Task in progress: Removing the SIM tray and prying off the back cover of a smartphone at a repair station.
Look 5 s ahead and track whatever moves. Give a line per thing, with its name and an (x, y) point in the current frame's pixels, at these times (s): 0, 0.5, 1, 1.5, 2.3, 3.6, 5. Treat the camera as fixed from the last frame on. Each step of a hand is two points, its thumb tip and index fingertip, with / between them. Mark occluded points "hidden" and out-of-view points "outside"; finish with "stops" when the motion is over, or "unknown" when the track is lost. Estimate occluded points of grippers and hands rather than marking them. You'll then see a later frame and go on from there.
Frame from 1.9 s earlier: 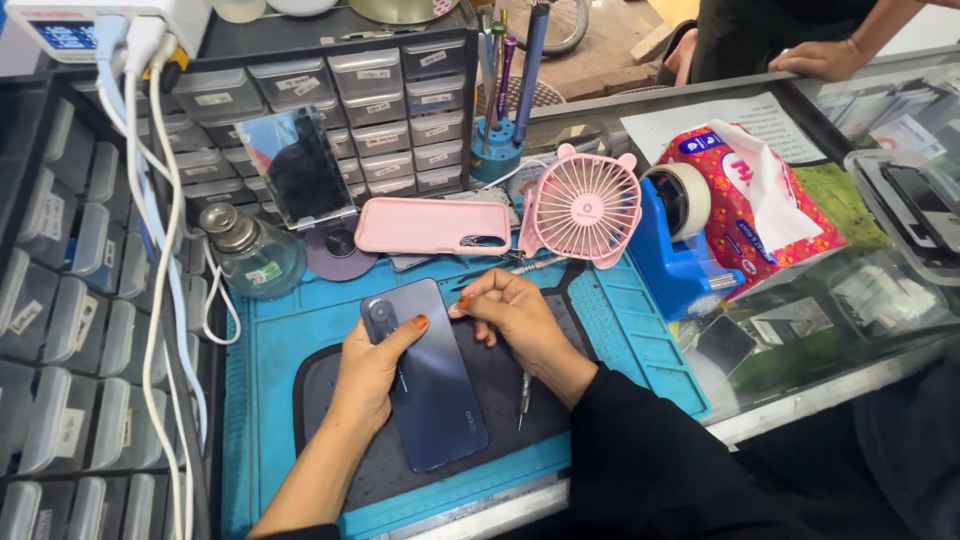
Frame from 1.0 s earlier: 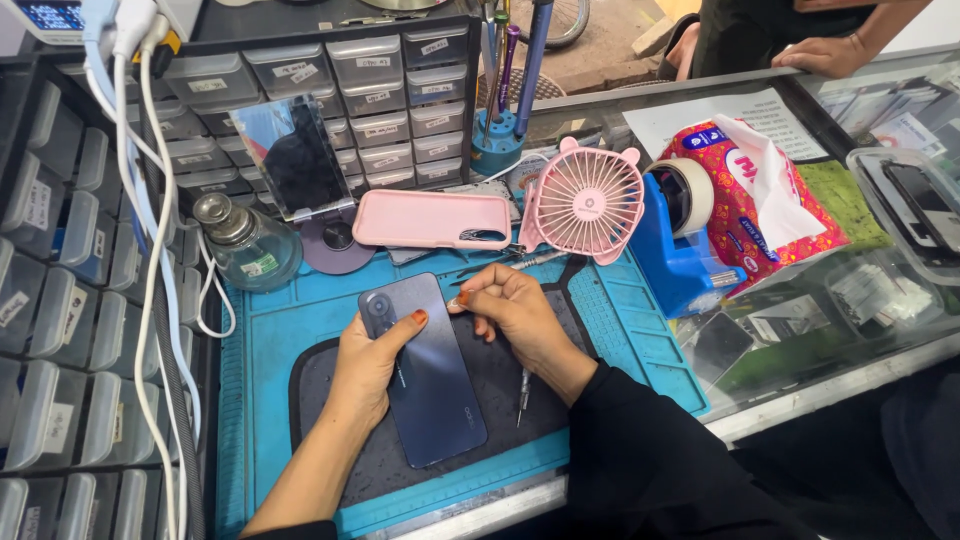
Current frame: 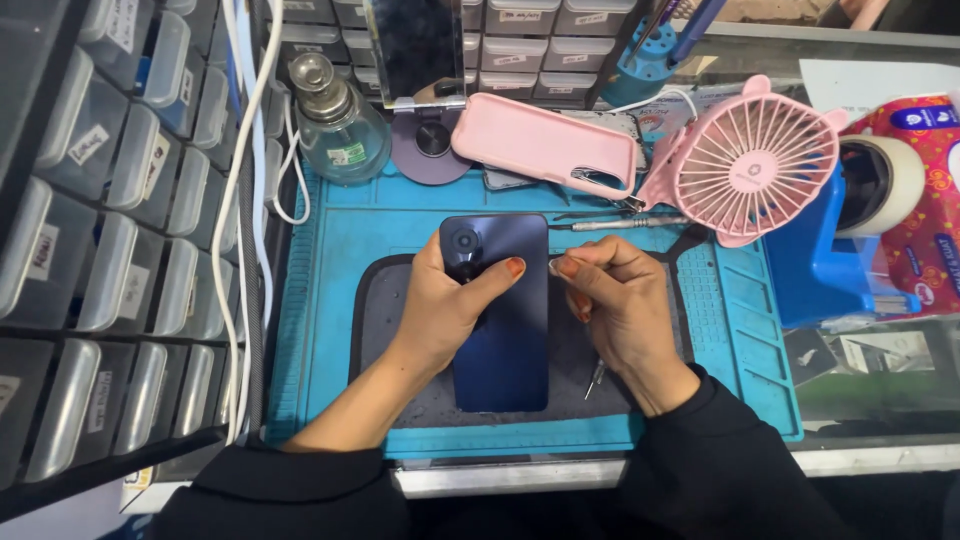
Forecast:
dark blue smartphone: (498, 312) (499, 318) (490, 326) (492, 331) (491, 324) (470, 260) (444, 265)
metal SIM ejector pin: (555, 266) (557, 262) (553, 286) (550, 307) stops
pink mini fan: (754, 168) (754, 168) (754, 168) (754, 168) (754, 168) (752, 193) (760, 194)
left hand: (519, 268)/(499, 247) (521, 258)/(507, 242) (507, 266)/(500, 255) (515, 267)/(512, 250) (520, 284)/(505, 254) (482, 272)/(463, 239) (467, 264)/(439, 237)
right hand: (561, 262)/(567, 258) (563, 260)/(576, 237) (553, 309)/(547, 302) (553, 273)/(548, 224) (551, 274)/(539, 235) (746, 217)/(818, 134) (679, 148)/(676, 145)

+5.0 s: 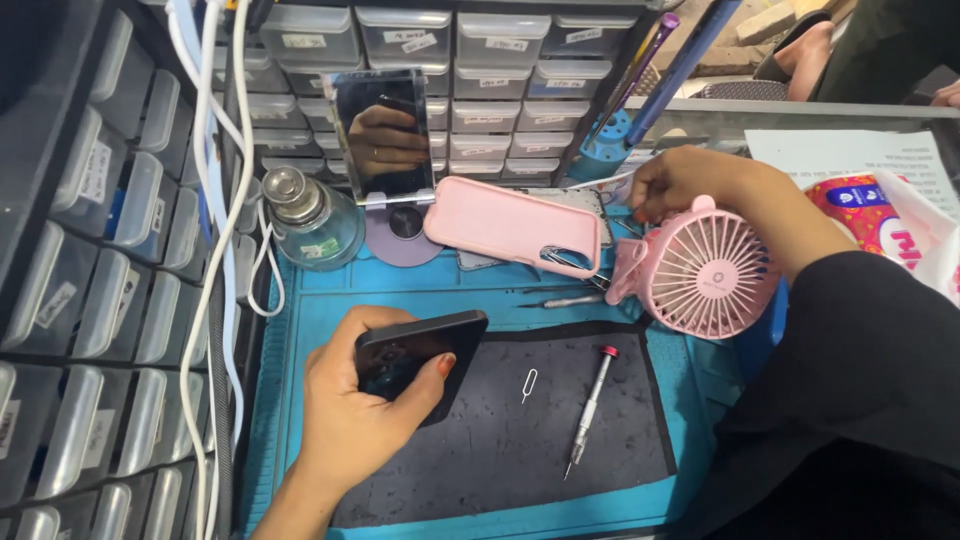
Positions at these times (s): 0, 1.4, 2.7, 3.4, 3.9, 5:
dark blue smartphone: (420, 364) (445, 412) (451, 413) (441, 389) (453, 399) (445, 416)
metal SIM ejector pin: hidden (520, 452) (522, 388) (524, 355) (525, 334) hidden
left hand: (443, 361)/(415, 336) (447, 394)/(434, 351) (466, 383)/(450, 373) (460, 346)/(447, 322) (479, 362)/(463, 340) (479, 386)/(470, 357)
right hand: (643, 218)/(640, 214) (545, 461)/(591, 447) (533, 391)/(551, 401) (529, 390)/(531, 373) (514, 361)/(546, 310) (527, 380)/(531, 320)

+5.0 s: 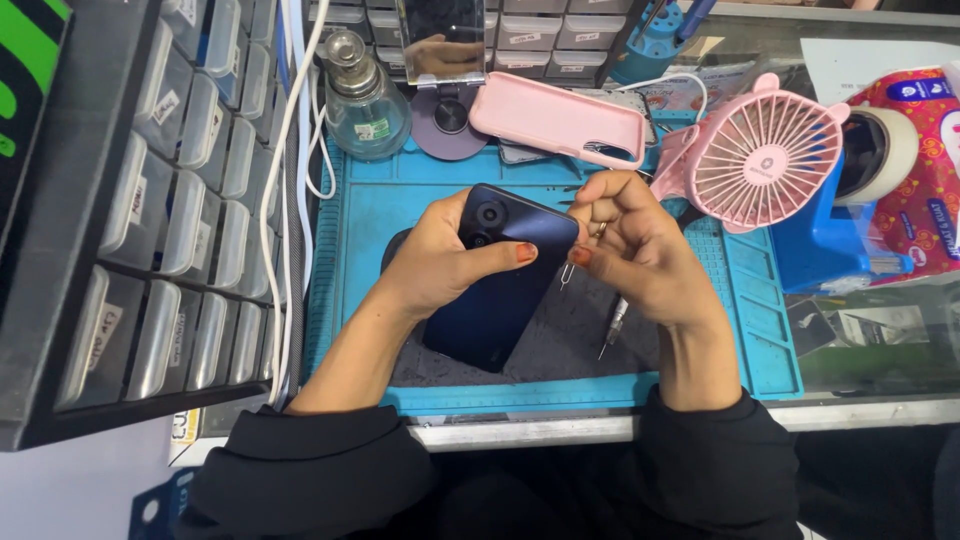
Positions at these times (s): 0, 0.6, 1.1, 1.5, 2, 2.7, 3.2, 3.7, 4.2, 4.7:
dark blue smartphone: (499, 278) (487, 258) (491, 262) (497, 265) (495, 264) (485, 258) (489, 268) (491, 279) (485, 270) (496, 293)
small SIM tray: hidden hidden hidden hidden hidden hidden (567, 232) (563, 242) (566, 254) (568, 263)
left hand: (533, 249)/(524, 223) (515, 230)/(505, 201) (519, 234)/(508, 211) (520, 240)/(510, 222) (518, 238)/(508, 225) (510, 232)/(498, 218) (518, 230)/(507, 213) (523, 239)/(512, 221) (500, 208)/(496, 196) (500, 215)/(498, 215)
right hand: (574, 254)/(582, 194) (552, 239)/(587, 183) (558, 235)/(597, 177) (563, 240)/(579, 163) (572, 242)/(552, 189) (552, 243)/(561, 222) (560, 251)/(563, 223) (572, 248)/(559, 237) (589, 259)/(575, 251) (560, 235)/(561, 231)

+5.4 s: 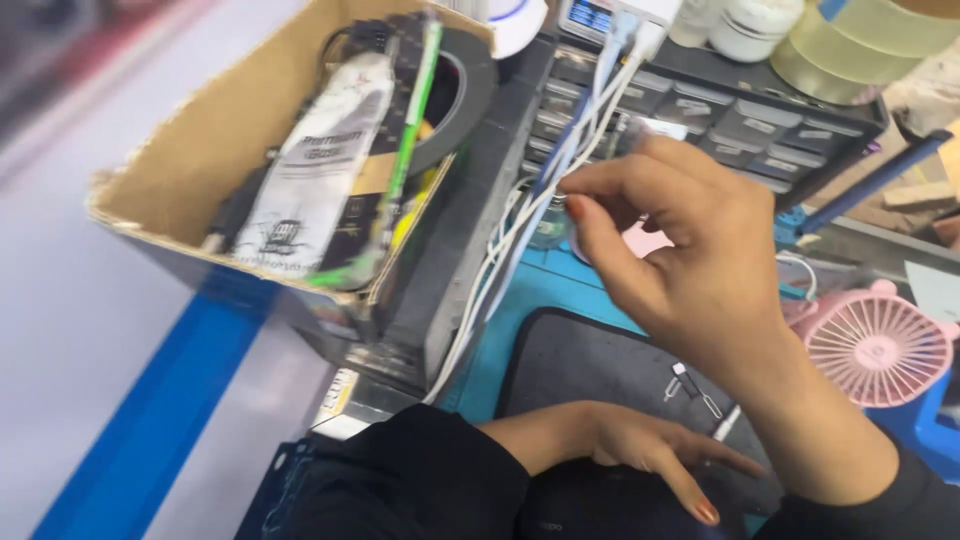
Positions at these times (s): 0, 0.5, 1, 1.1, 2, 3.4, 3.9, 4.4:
dark blue smartphone: (615, 507) (621, 494) (639, 499) (660, 488) (640, 363) (676, 365) (675, 366) (651, 371)
scratched black plastic sheet: (387, 158) (387, 158) (333, 178) (355, 156) (722, 514) (891, 362) (888, 370) (858, 324)
left hand: (702, 513)/(765, 478) (695, 498)/(739, 495) (690, 493)/(745, 472) (690, 480)/(740, 465) (661, 324)/(659, 292) (698, 341)/(685, 314) (694, 340)/(681, 314) (671, 313)/(677, 289)
right hand: (571, 193)/(564, 199) (421, 139)/(368, 186) (412, 62)/(420, 123) (555, 94)/(550, 96) (720, 521)/(710, 488) (752, 348)/(777, 339) (753, 344)/(759, 338) (738, 333)/(736, 329)

